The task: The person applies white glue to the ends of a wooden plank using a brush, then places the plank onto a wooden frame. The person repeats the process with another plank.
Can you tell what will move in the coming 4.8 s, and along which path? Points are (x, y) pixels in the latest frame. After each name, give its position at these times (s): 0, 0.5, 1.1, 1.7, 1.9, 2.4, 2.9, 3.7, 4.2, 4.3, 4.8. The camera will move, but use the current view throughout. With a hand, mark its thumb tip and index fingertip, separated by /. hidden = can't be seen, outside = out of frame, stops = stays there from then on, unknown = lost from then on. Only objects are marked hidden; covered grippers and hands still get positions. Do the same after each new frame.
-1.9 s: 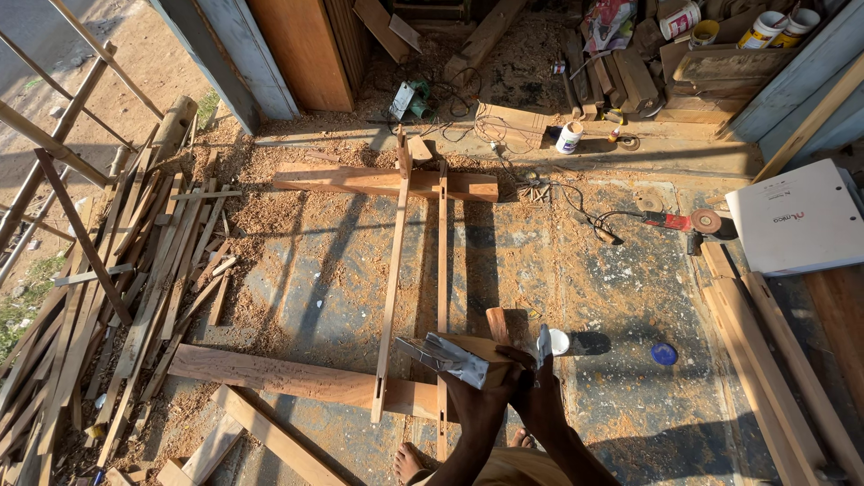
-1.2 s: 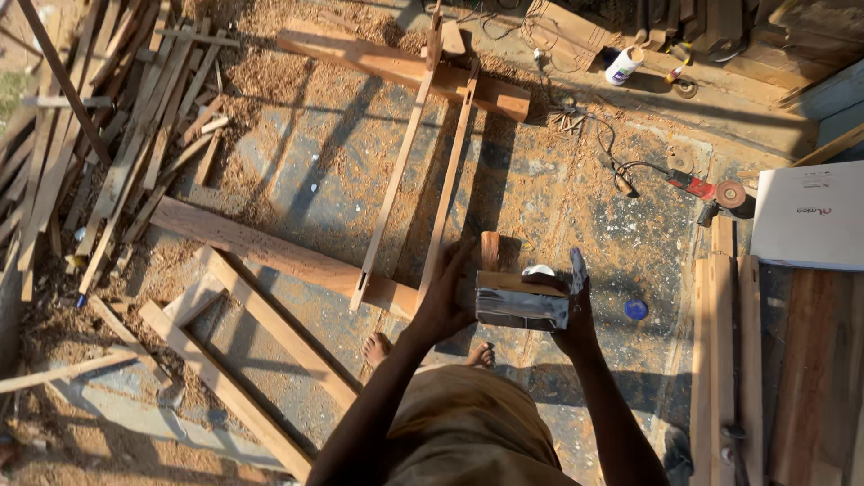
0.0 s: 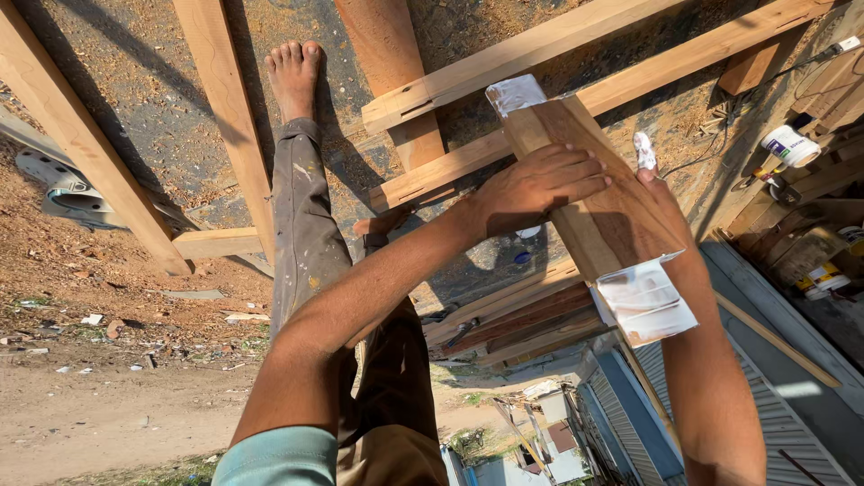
short wooden plank with white glue-coated tenons: (587, 200) (512, 210) (480, 179) (494, 171) (495, 172) (543, 143) (529, 213) (507, 193) (487, 175) stops
left hand: (568, 201)/(605, 182) (466, 228)/(479, 189) (457, 170)/(462, 182) (499, 171)/(472, 165) (500, 176)/(477, 179) (517, 195)/(506, 111) (521, 219)/(554, 209) (495, 175)/(497, 179) (464, 160)/(480, 169) stops
right hand: (639, 169)/(607, 170) (538, 204)/(543, 178) (495, 170)/(517, 146) (483, 207)/(518, 176) (487, 204)/(509, 178) (506, 221)/(520, 199) (542, 216)/(535, 198) (488, 217)/(507, 153) (503, 169)/(513, 154) (506, 166)/(516, 145) (505, 168)/(518, 152)

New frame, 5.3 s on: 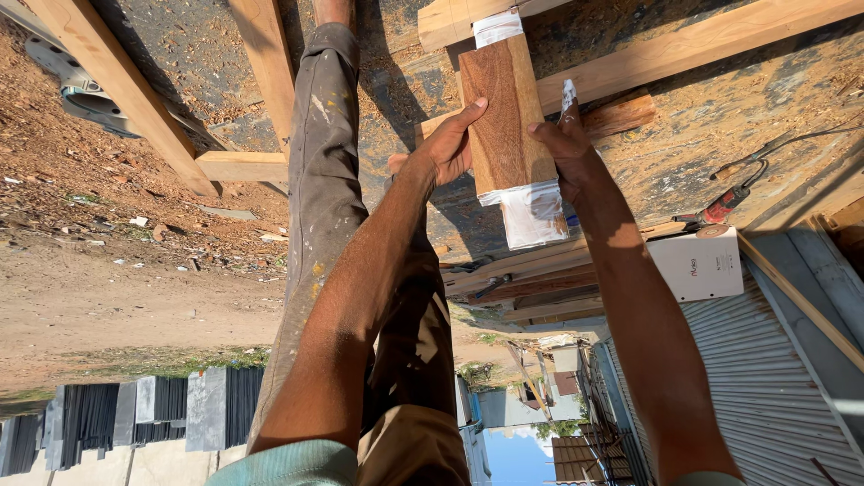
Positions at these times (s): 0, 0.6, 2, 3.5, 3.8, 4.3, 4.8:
short wooden plank with white glue-coated tenons: (509, 119) (506, 113) (462, 131) (477, 138) (478, 138) (481, 136) (473, 137)
left hand: (480, 101)/(496, 110) (477, 88)/(494, 98) (430, 112)/(450, 116) (452, 119)/(469, 123) (451, 118)/(467, 124) (456, 113)/(473, 121) (443, 118)/(458, 124)
right hand: (535, 128)/(567, 95) (532, 116)/(563, 86) (491, 351)/(525, 337) (470, 383)/(504, 369) (469, 380)/(504, 367) (473, 380)/(508, 365) (471, 377)/(509, 359)

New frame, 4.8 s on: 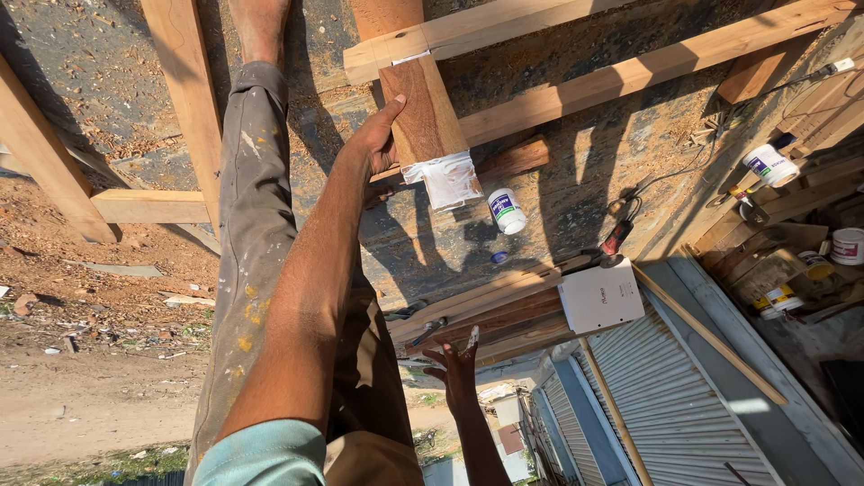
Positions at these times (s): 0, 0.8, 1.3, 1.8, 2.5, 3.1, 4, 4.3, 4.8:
short wooden plank with white glue-coated tenons: (427, 119) (404, 117) (368, 194) (358, 207) hidden hidden hidden hidden hidden
left hand: (400, 99)/(412, 111) (386, 102)/(405, 113) (349, 180)/(372, 188) (348, 184)/(366, 193) (441, 215)/(439, 210) (344, 235)/(330, 217) (489, 321)/(476, 301) (457, 249)/(449, 250) (389, 196)/(372, 197)
right hand: (446, 347)/(478, 333) (449, 331)/(466, 316) (450, 320)/(444, 310) (436, 321)/(451, 312) (435, 320)/(420, 310) (467, 325)/(453, 312) (540, 373)/(551, 362) (531, 358)/(541, 348) (553, 349)/(563, 334)

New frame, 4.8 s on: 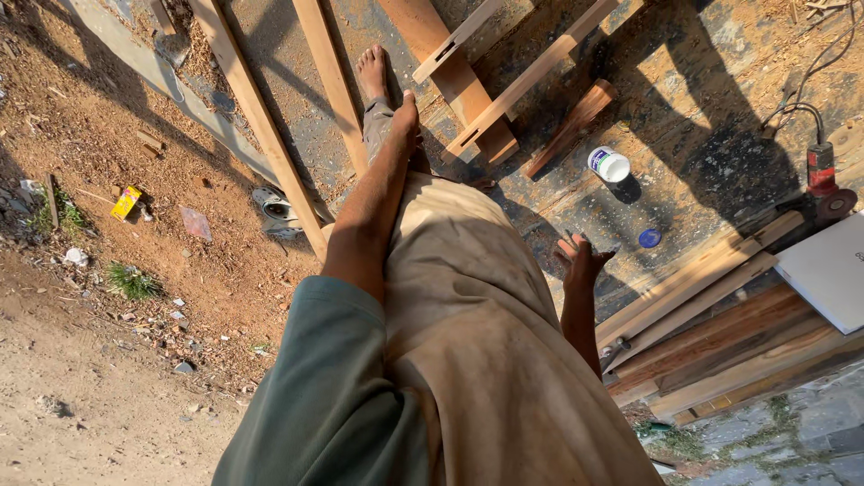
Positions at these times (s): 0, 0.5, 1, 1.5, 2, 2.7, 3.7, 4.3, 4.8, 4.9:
short wooden plank with white glue-coated tenons: hidden hidden hidden hidden hidden hidden hidden hidden (567, 17) (542, 74)
left hand: (410, 84)/(419, 105) (430, 69)/(436, 103) (436, 74)/(461, 88) (455, 98)/(451, 113) (457, 102)/(451, 114) (450, 117)/(448, 124) (446, 113)/(447, 127) (479, 15)/(495, 34) outside (510, 10)/(524, 20)
right hand: (581, 239)/(618, 250) (561, 258)/(596, 276) (567, 266)/(601, 281) (571, 270)/(608, 288) (567, 266)/(607, 282) (564, 270)/(600, 281) (570, 253)/(608, 265) (555, 267)/(584, 280) (527, 228)/(549, 233) (526, 207)/(548, 212)

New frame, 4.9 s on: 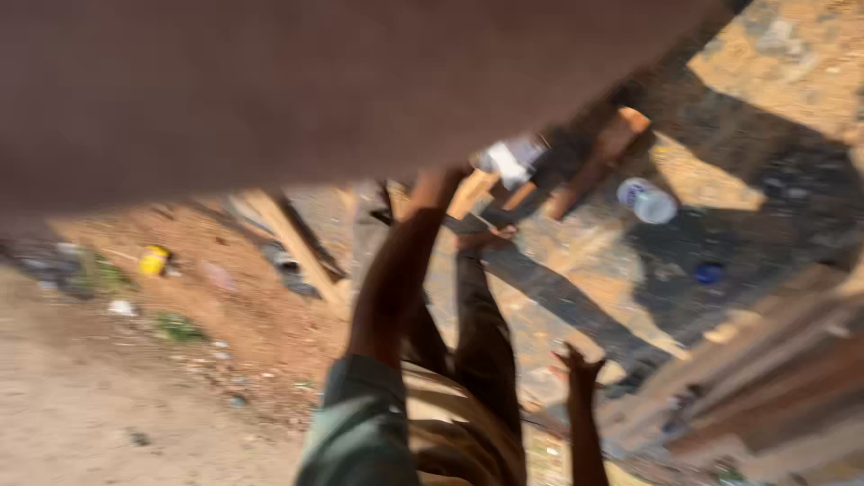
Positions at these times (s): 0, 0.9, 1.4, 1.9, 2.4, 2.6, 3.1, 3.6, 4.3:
short wooden plank with white glue-coated tenons: (502, 154) (464, 157) (472, 160) (477, 153) (486, 153) (485, 159) (485, 158) (481, 160) (472, 170)
left hand: (440, 91)/(464, 90) (442, 152)/(463, 160) (449, 154)/(465, 165) (455, 152)/(475, 160) (463, 146)/(475, 162) (464, 146)/(481, 158) (465, 149)/(483, 163) (460, 153)/(480, 165) (447, 157)/(470, 164)
right hand: (517, 322)/(548, 313) (473, 151)/(500, 109) (481, 151)/(515, 113) (481, 145)/(514, 106) (486, 137)/(495, 100) (487, 139)/(496, 105) (486, 139)/(499, 102) (483, 133)/(496, 101) (546, 189)/(573, 185)

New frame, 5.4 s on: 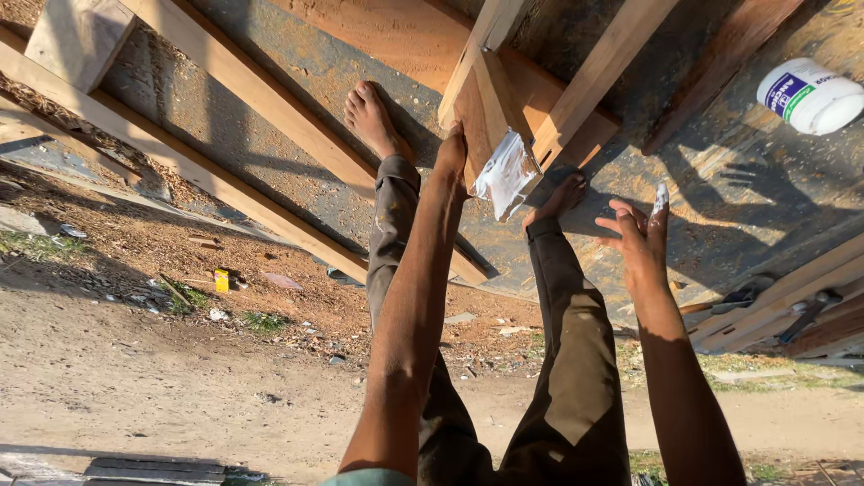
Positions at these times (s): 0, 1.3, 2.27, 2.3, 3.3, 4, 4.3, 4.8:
short wooden plank with white glue-coated tenons: (491, 124) (510, 131) (520, 74) (522, 75) (493, 90) (463, 82) (481, 74) (453, 78)
left hand: (457, 105)/(483, 107) (460, 108)/(496, 109) (455, 75)/(493, 80) (453, 74)/(497, 77) (443, 70)/(486, 97) (392, 59)/(442, 73) (402, 48)/(446, 64) (395, 66)/(440, 70)
right hand: (622, 199)/(666, 175) (642, 219)/(685, 203) (676, 230)/(715, 209) (676, 230)/(710, 210) (479, 49)/outside (449, 18)/outside (454, 9)/outside (419, 31)/outside

